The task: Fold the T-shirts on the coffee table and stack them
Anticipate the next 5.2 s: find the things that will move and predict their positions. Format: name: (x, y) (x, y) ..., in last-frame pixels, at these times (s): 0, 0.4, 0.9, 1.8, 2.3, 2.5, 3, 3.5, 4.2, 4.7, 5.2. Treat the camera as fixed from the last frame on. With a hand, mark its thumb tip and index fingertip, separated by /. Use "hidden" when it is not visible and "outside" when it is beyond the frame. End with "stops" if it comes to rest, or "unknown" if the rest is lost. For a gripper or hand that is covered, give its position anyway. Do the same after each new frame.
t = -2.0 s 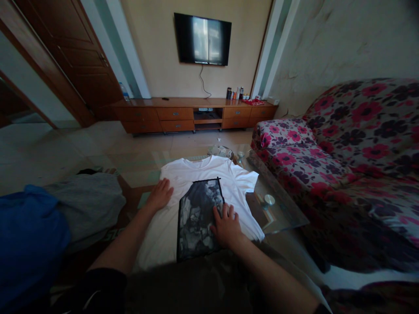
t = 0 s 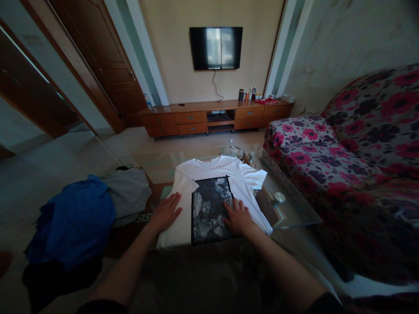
left hand: (179, 209)/(181, 197) (186, 204)/(184, 193) (184, 206)/(183, 194) stops
right hand: (225, 221)/(226, 203) (257, 185)/(267, 187) (257, 183)/(257, 184) (241, 197)/(232, 188) (236, 195)/(232, 188) (235, 192)/(233, 190) (231, 192)/(232, 182) (240, 202)/(239, 188) (248, 200)/(245, 197) (247, 198)/(248, 198) (249, 198)/(249, 197)

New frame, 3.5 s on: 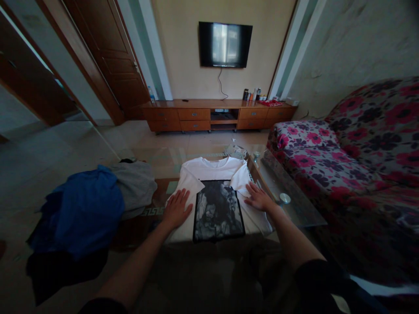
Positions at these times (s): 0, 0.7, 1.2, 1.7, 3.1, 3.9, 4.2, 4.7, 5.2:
right hand: (247, 201)/(246, 186) (257, 198)/(253, 196) (255, 197)/(255, 197) (257, 197)/(257, 196) (248, 192)/(252, 194) (232, 193)/(226, 181) (243, 180)/(239, 169) (236, 167)/(242, 161) (233, 169)/(238, 165)

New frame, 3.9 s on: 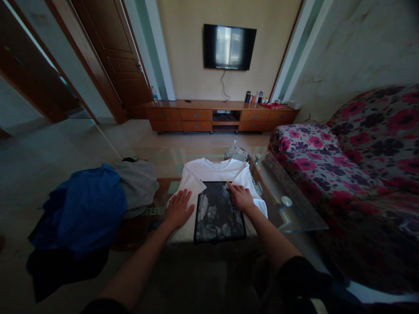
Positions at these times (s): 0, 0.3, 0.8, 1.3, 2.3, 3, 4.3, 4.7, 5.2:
white T-shirt with dark photo print: (219, 201) (218, 202) (218, 200) (217, 200) (216, 212) (218, 219) (217, 218) (218, 220) (218, 213)
left hand: (192, 206)/(191, 193) (190, 190)/(189, 184) (193, 174)/(189, 166) (196, 176)/(195, 169) (161, 269)/(155, 272) (163, 278)/(162, 276) (155, 242)/(156, 244) (153, 243)/(154, 240) (163, 251)/(164, 220)
right hand: (234, 195)/(228, 183) (244, 182)/(241, 172) (238, 169)/(244, 163) (235, 171)/(239, 167) (278, 266)/(272, 257) unknown

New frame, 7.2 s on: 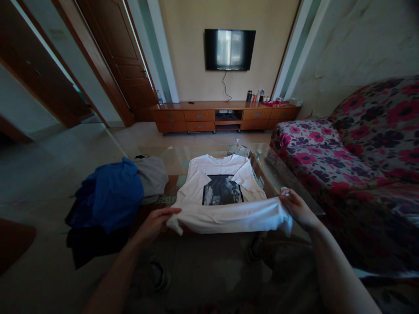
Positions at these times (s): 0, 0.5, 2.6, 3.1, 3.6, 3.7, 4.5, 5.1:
white T-shirt with dark photo print: (222, 194) (222, 192) hidden hidden (221, 210) (221, 201) (221, 193) (222, 194)

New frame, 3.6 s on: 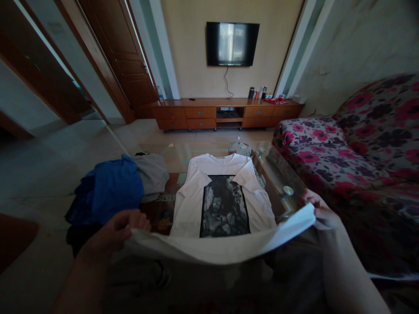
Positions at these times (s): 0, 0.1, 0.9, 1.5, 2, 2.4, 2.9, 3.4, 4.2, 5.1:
white T-shirt with dark photo print: (223, 209) (224, 201) (222, 192) (223, 193) (224, 193) (224, 191) (220, 184) stops
right hand: (314, 212)/(305, 200) (300, 197)/(295, 188) (265, 182)/(267, 179) (269, 184)/(272, 179) (263, 195)/(271, 190) (243, 188)/(246, 179) (238, 177)/(241, 170) (250, 181)/(256, 173) (267, 201)/(272, 209) (268, 198)/(273, 205)

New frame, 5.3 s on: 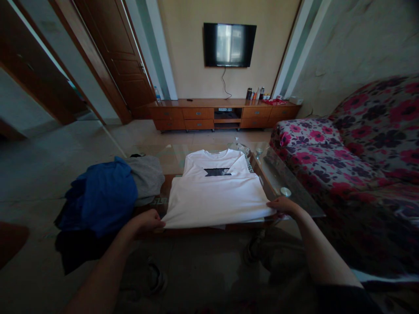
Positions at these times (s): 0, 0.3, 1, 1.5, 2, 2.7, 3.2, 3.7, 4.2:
left hand: (165, 226)/(157, 227) (172, 209)/(171, 204) (203, 201)/(203, 190) (205, 212)/(199, 194) (188, 212)/(176, 198) (207, 225)/(216, 215) (205, 220)/(206, 219) (199, 216)/(198, 219) (177, 206)/(171, 204)
right hand: (265, 204)/(272, 211) (264, 199)/(267, 198) (220, 196)/(224, 184) (219, 206)/(225, 191) (244, 201)/(256, 191) (226, 221)/(217, 213) (226, 215)/(227, 217) (234, 211)/(237, 216) (256, 198)/(259, 194)

